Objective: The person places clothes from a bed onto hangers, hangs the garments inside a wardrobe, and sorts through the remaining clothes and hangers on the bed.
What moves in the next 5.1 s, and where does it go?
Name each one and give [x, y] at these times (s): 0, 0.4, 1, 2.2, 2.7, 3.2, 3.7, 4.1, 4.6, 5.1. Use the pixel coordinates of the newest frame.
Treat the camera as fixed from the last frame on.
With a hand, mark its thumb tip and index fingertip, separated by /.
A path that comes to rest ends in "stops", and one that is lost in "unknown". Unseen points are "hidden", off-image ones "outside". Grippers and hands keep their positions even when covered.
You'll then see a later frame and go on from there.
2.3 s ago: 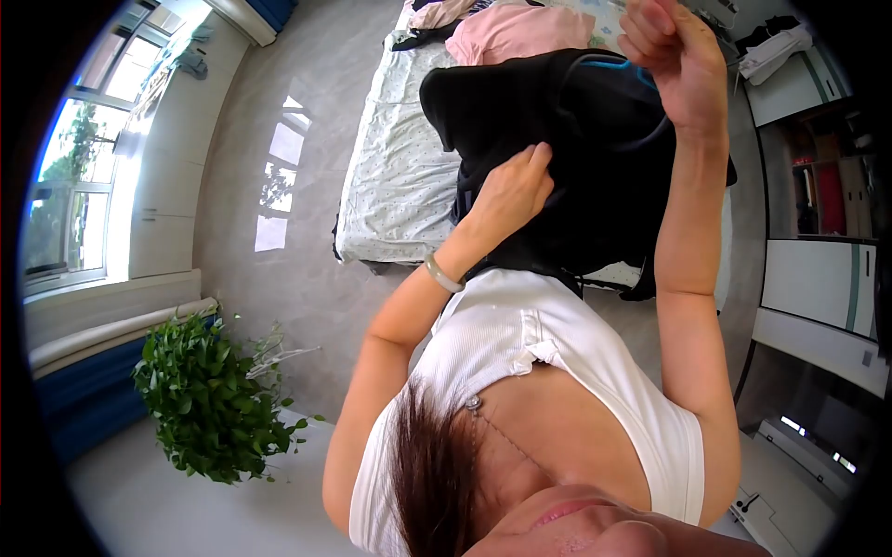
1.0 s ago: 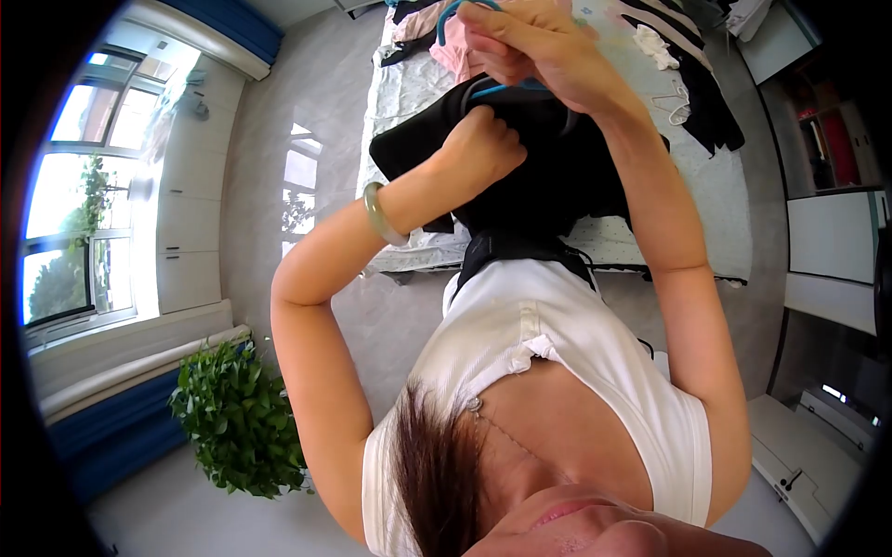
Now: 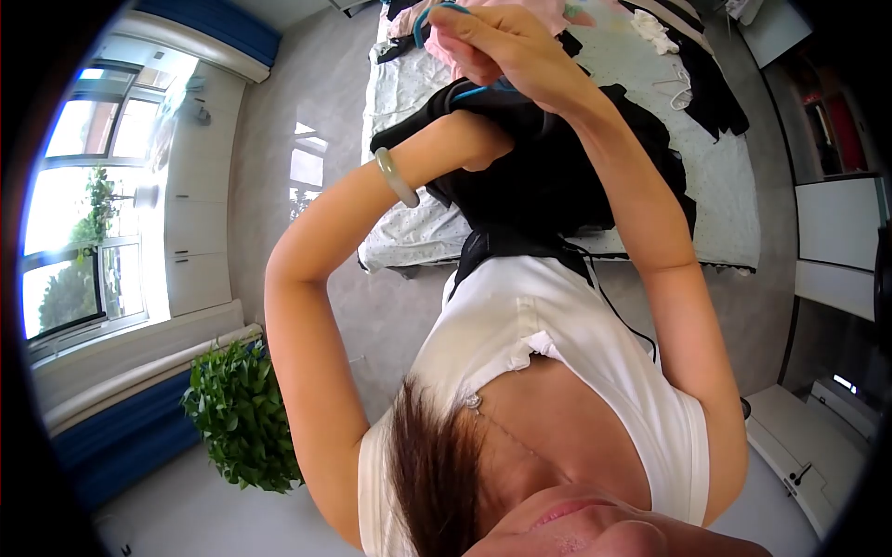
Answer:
black jacket with gray collar: [530, 174] [516, 182] [483, 195] [465, 210] [478, 213] [495, 221] [486, 221] [483, 222] [482, 232] [478, 238]
blue plastic hanger: [481, 84] [492, 63] [507, 94] [482, 108] [470, 119] [477, 131] [480, 127] [480, 128] [486, 138] [500, 147]
left hand: [488, 160]/[487, 148] [508, 177]/[513, 148] [495, 195]/[505, 184] [501, 203]/[506, 199] [498, 204]/[508, 205] [518, 206]/[526, 212] [520, 196]/[520, 203] [518, 202]/[521, 203] [527, 212]/[538, 204] [524, 232]/[541, 212]
right hand: [449, 10]/[472, 52] [595, 156]/[582, 148] [530, 184]/[521, 175] [522, 191]/[521, 182] [518, 193]/[521, 182] [529, 200]/[534, 183] [536, 196]/[536, 184] [536, 194]/[537, 181] [538, 209]/[537, 197] [538, 226]/[537, 219]

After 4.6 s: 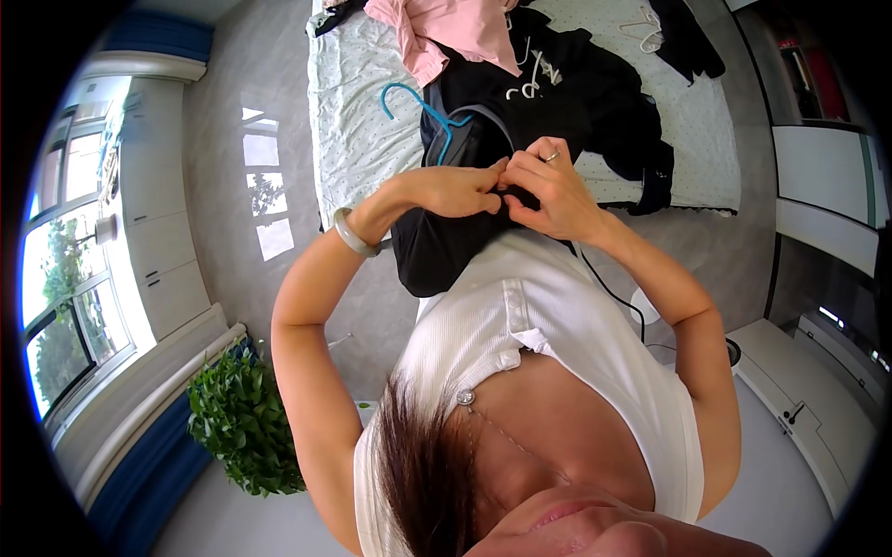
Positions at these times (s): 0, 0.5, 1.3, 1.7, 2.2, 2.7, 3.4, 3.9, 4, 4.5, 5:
black jacket with gray collar: [453, 231] [449, 238] [487, 196] [463, 138] [450, 109] [463, 126] [422, 113] [437, 33] [443, 38] [522, 52] [667, 150]
blue plastic hanger: [445, 121] [462, 130] [582, 192] [460, 25] outside outside outside hidden hidden hidden hidden
left hand: [501, 203]/[512, 188] [500, 228]/[517, 198] [447, 215]/[433, 169] [333, 125]/[307, 125] [288, 125]/[270, 106] [330, 107]/[314, 97] [264, 96]/[249, 88] [248, 37]/[235, 23] [235, 25]/[231, 9] outside [597, 55]/[633, 20]
right hand: [513, 199]/[512, 187] [515, 217]/[514, 210] [618, 197]/[618, 164] [653, 80]/[641, 62] outside [601, 13]/outside [609, 16]/outside unknown

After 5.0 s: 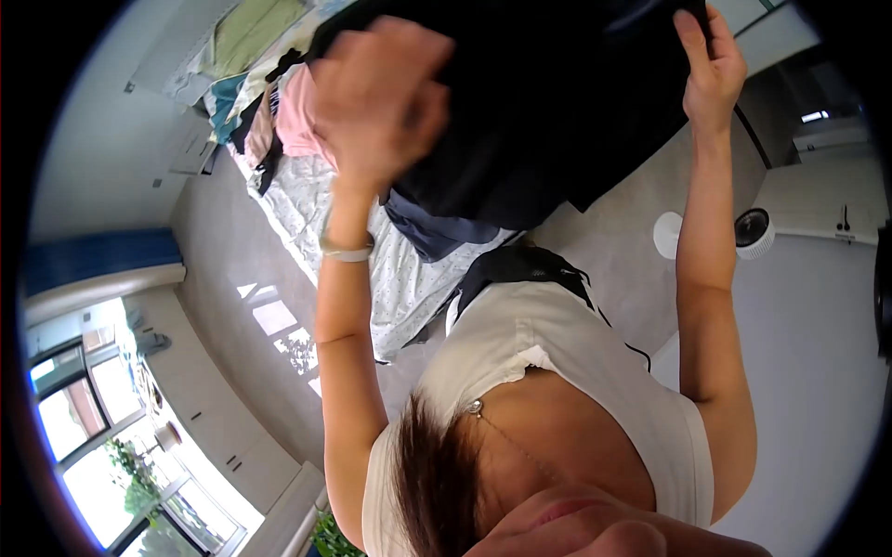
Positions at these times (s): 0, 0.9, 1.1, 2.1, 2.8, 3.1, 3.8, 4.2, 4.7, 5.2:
black jacket with gray collar: [544, 104] [760, 177] [772, 159] [746, 28] outside outside outside outside outside outside
blue plastic hanger: hidden [786, 167] [794, 155] [764, 30] outside outside outside outside outside hidden
left hand: [443, 85]/[434, 48] [747, 150]/[741, 134] [760, 132]/[754, 119] [739, 9]/[733, 1] outside outside outside outside unknown
right hand: [687, 21]/outside [791, 194]/[792, 187] [800, 180]/[802, 181] [774, 37]/[776, 38] outside outside outside outside outside unknown

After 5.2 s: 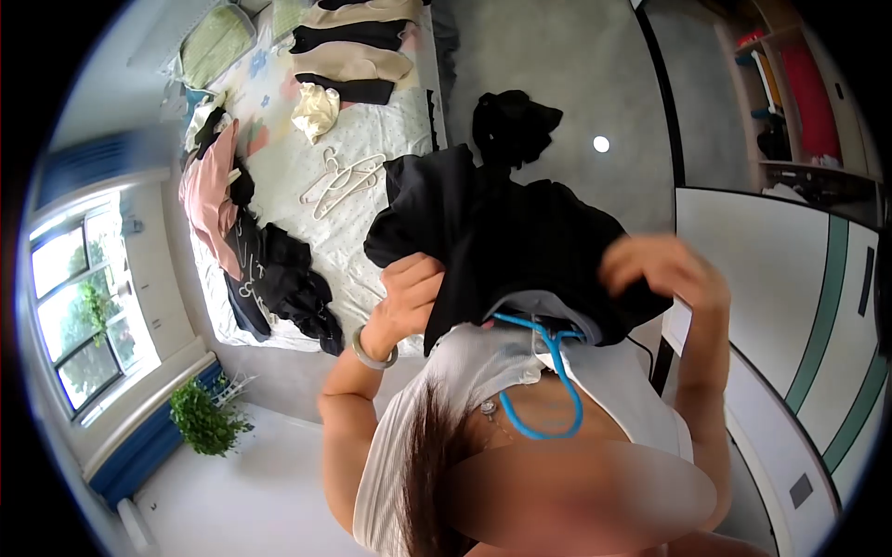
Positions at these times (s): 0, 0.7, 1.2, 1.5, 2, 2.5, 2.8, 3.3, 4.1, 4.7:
black jacket with gray collar: [544, 251] [511, 274] [515, 308] [481, 286] [378, 267] [350, 219] [403, 197] [469, 202] [580, 181] [741, 166]
blue plastic hanger: [546, 338] [478, 333] [466, 375] [437, 351] [336, 232] [307, 198] [376, 153] [443, 135] [606, 94] [793, 107]
black long-sleeved top: [425, 223] [426, 199] [397, 251] [415, 200] [492, 138] [462, 138] [521, 164] [381, 172] [477, 177] [634, 123]
left hand: [470, 305]/[457, 286] [430, 333]/[373, 298] [416, 374]/[353, 323] [395, 349]/[336, 316] [327, 274]/[287, 279] [302, 239]/[269, 242] [345, 201]/[300, 190] [323, 166]/[311, 142] [458, 108]/[426, 78] [675, 41]/[669, 27]
right hand: [625, 287]/[619, 272] [530, 45]/[512, 30] [498, 210]/[476, 204] [536, 107]/[511, 84] [596, 55]/[587, 36] [516, 237]/[515, 217] [316, 192]/[324, 172] [423, 12]/[496, 83] unknown

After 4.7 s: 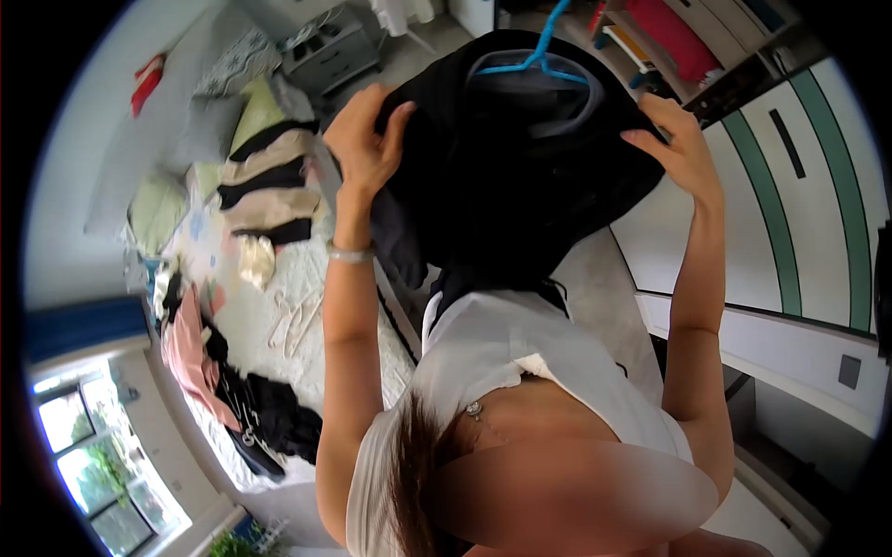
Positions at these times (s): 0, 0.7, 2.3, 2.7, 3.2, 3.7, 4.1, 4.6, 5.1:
black jacket with gray collar: [523, 153] [635, 32] [788, 57] [790, 55] [793, 53] hidden hidden hidden hidden
blue plastic hanger: [538, 60] [651, 20] [805, 73] [806, 70] [808, 68] hidden hidden hidden hidden
black long-sleeved top: [432, 181] [667, 63] [771, 38] [773, 34] [774, 30] hidden hidden hidden hidden
left hand: [406, 102]/[393, 95] [609, 1]/outside unknown
right hand: [626, 140]/[634, 126] [675, 76]/[668, 72] [760, 28]/[776, 38] unknown

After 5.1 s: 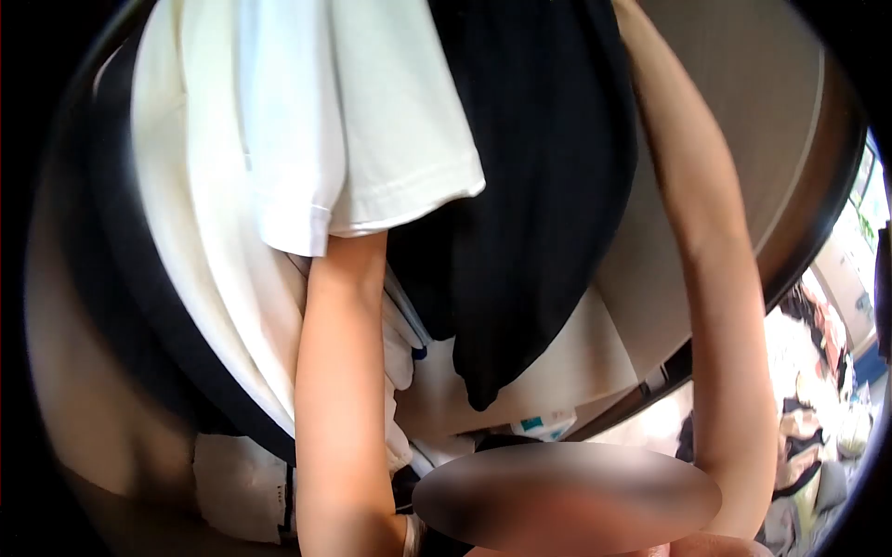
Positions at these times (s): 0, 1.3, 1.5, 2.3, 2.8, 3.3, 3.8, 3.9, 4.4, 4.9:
bunch of navy and black clothes: [771, 273] [771, 273] [771, 273] [771, 273] [771, 273] [771, 273] [771, 273] [771, 273] [771, 273] [807, 279]
left hand: [380, 174]/[368, 162] [595, 460]/[592, 456] [609, 441]/[605, 442] [686, 290]/[685, 294] [674, 245]/[674, 249] [700, 191]/[699, 192] [738, 199]/[738, 202] [738, 200]/[737, 202] [764, 203]/[763, 205] [782, 227]/[781, 229]
right hand: outside [704, 433]/[697, 430] [728, 400]/[722, 400] [743, 350]/[742, 351] [745, 250]/[742, 252] [745, 266]/[742, 267] [764, 256]/[763, 262] [767, 258]/[765, 267] [772, 275]/[760, 278] [810, 268]/[809, 274]

